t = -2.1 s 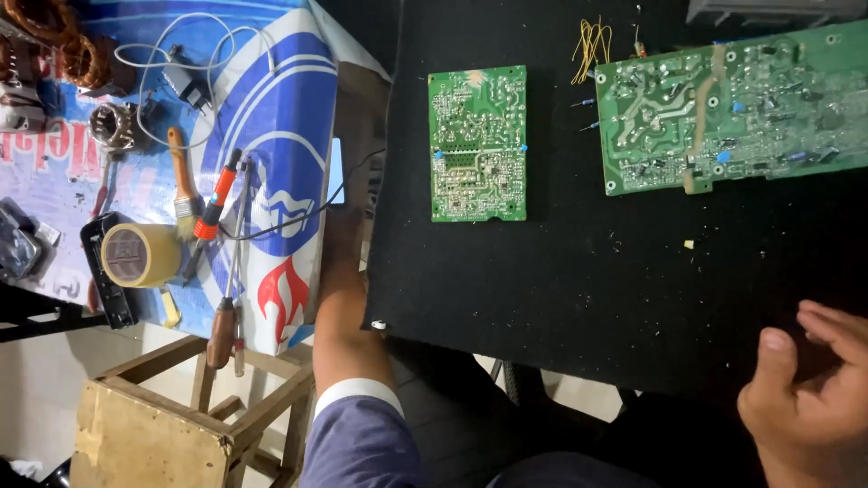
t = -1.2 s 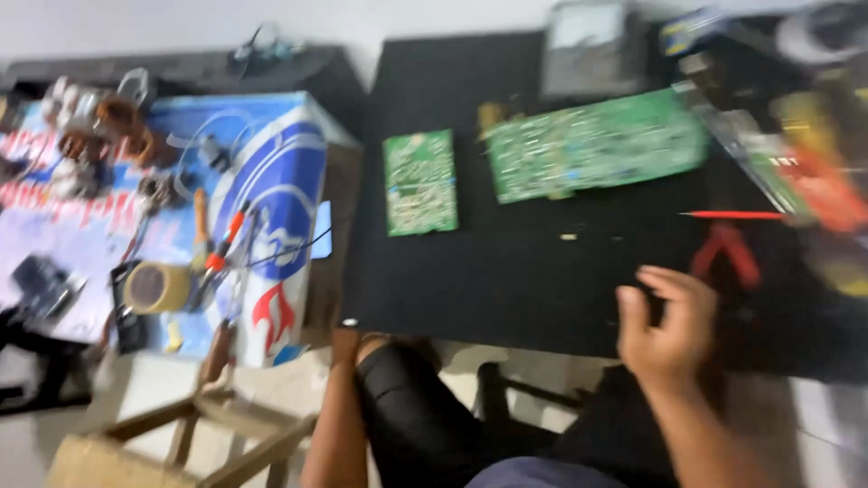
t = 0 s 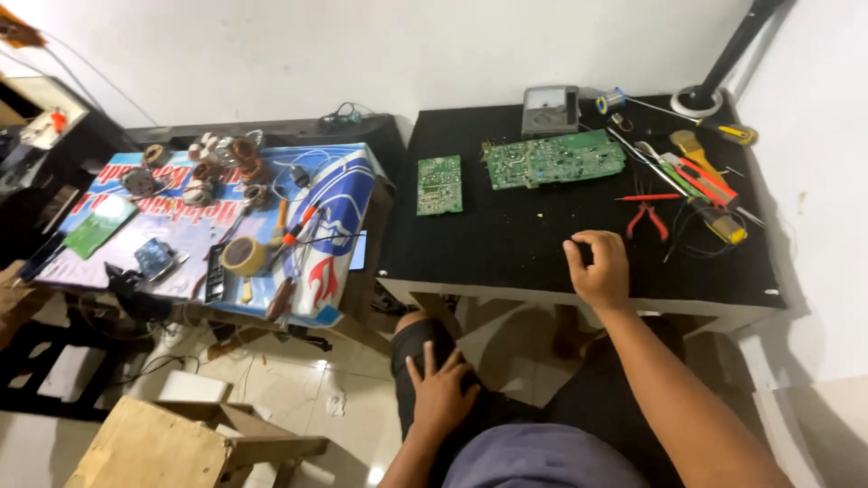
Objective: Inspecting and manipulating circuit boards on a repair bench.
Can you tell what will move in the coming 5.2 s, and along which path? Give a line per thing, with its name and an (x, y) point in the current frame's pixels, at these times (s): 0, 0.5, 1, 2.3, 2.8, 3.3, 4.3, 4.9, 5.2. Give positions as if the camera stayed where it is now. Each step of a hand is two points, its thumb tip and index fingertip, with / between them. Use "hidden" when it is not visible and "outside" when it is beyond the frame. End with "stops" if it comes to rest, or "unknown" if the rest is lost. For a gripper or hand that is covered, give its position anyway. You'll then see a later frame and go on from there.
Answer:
left hand: (473, 383)/(466, 360) (457, 366)/(441, 328) (437, 348)/(438, 327) unknown

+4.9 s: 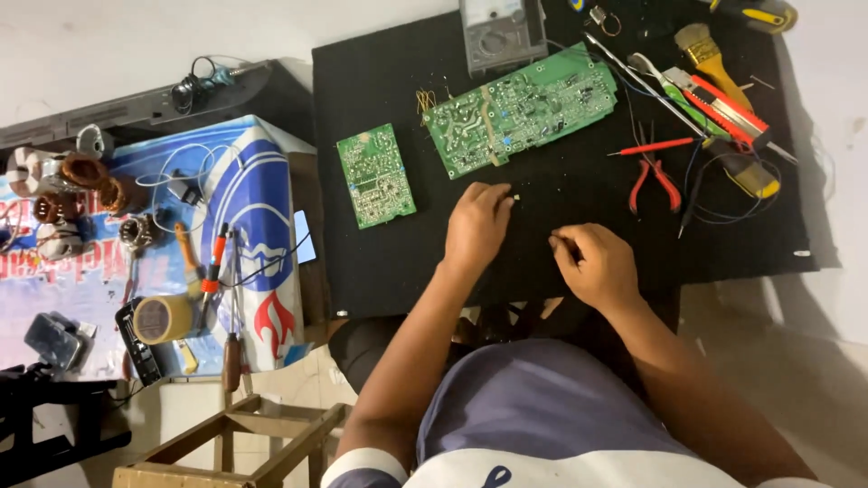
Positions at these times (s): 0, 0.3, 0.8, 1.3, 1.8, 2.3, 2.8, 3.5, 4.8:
large long circuit board, green and brown: (521, 110) (521, 110) (521, 110) (521, 110) (519, 112) (502, 155) (539, 199) (545, 210) (501, 186)
left hand: (510, 203)/(507, 190) (517, 198)/(512, 195) (504, 322)/(508, 322) (458, 223)/(449, 207) (457, 174)/(444, 159) (433, 229)/(418, 210) (440, 243)/(442, 241) (431, 246)/(435, 251) (420, 241)/(409, 224)
right hand: (553, 239)/(558, 233) (551, 239)/(556, 233) (552, 243)/(555, 238) (553, 241)/(557, 238) (558, 241)/(560, 235) (577, 229)/(580, 220) (609, 188)/(632, 150) (622, 194)/(622, 176) (587, 201)/(602, 181)

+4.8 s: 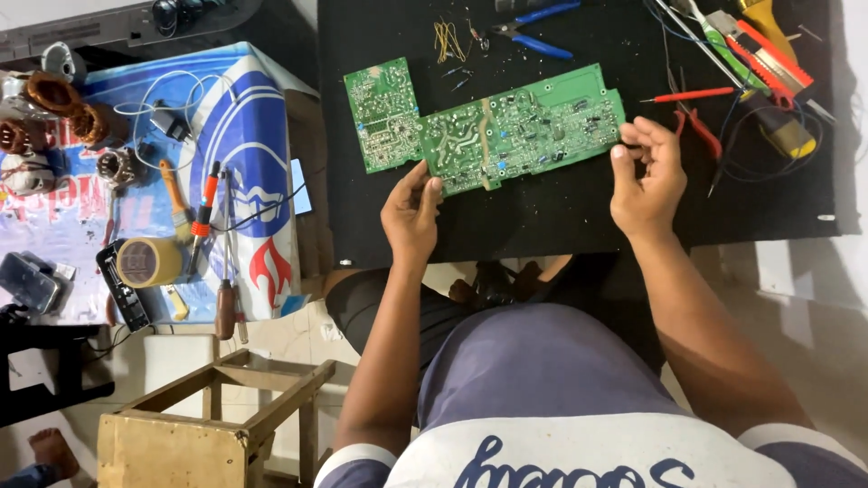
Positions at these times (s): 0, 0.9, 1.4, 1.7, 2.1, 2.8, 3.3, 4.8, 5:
large long circuit board, green and brown: (521, 131) (527, 125) (540, 137) (538, 149) (537, 151) (543, 156) (545, 157) (545, 153) (547, 149)
left hand: (433, 185)/(422, 166) (441, 193)/(426, 163) (453, 191)/(440, 157) (447, 194)/(441, 168) (441, 195)/(432, 167) (446, 206)/(441, 177) (446, 199)/(438, 168) (452, 206)/(447, 182) (452, 207)/(447, 185)
right hand: (618, 147)/(638, 124) (595, 164)/(651, 104) (644, 143)/(686, 109) (640, 141)/(675, 113) (638, 140)/(675, 122) (646, 145)/(680, 116) (653, 147)/(676, 123) (661, 138)/(675, 123) (660, 139)/(672, 125)

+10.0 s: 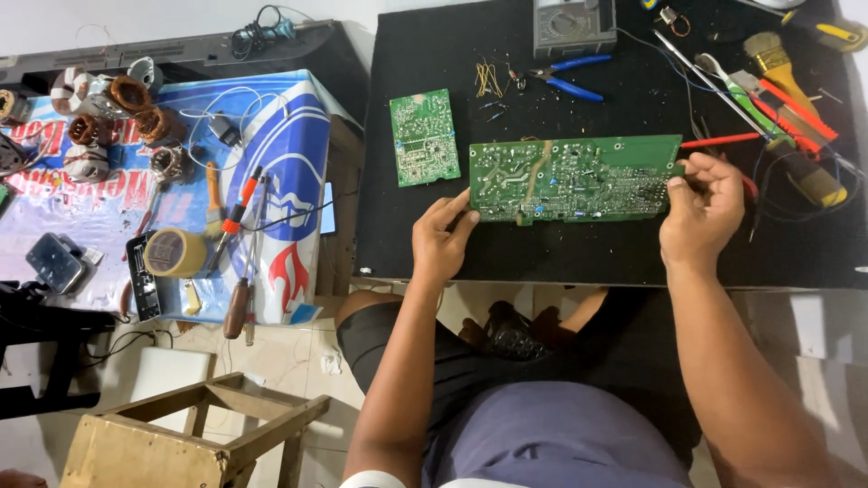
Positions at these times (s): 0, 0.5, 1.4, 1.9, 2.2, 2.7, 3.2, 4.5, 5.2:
large long circuit board, green and brown: (575, 179) (576, 180) (574, 188) (570, 186) (574, 189) (564, 198) (563, 196) (561, 196) (555, 205)
left hand: (473, 214)/(468, 189) (473, 216)/(469, 190) (469, 210)/(467, 204) (461, 212)/(469, 203) (463, 213)/(469, 200) (459, 211)/(459, 193) stops
right hand: (676, 179)/(694, 159) (679, 179)/(697, 162) (684, 179)/(694, 168) (675, 176)/(683, 165) (678, 187)/(688, 165) (679, 179)/(686, 164) (673, 178)/(681, 164) (674, 179)/(682, 168) (664, 182)/(676, 158)

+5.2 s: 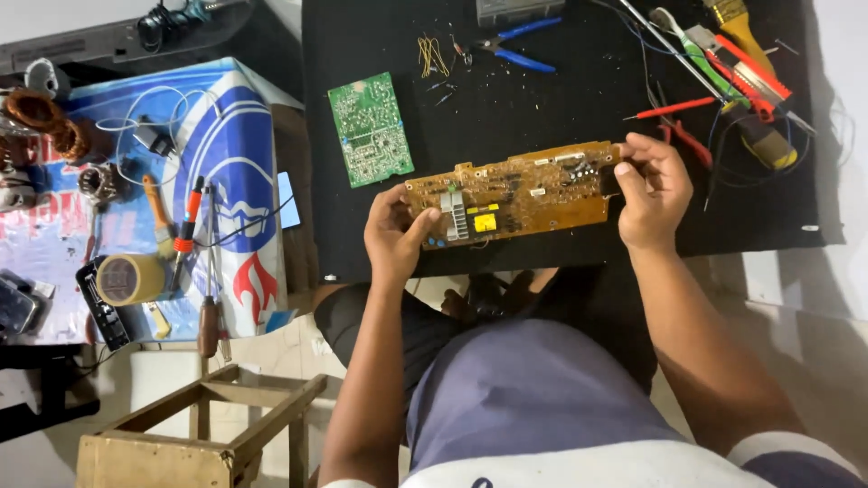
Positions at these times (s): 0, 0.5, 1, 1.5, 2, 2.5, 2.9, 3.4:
large long circuit board, green and brown: (511, 195) (526, 162) (513, 195) stops
left hand: (435, 213)/(408, 191) (427, 186)/(408, 178) (418, 218)/(416, 199) (411, 215)/(404, 193) (429, 217)/(407, 191) (430, 217)/(413, 198) (427, 212)/(415, 194) (432, 220)/(421, 202)
right hand: (619, 162)/(629, 137) (645, 154)/(668, 134) (644, 184)/(655, 164) (618, 177)/(624, 162) stops

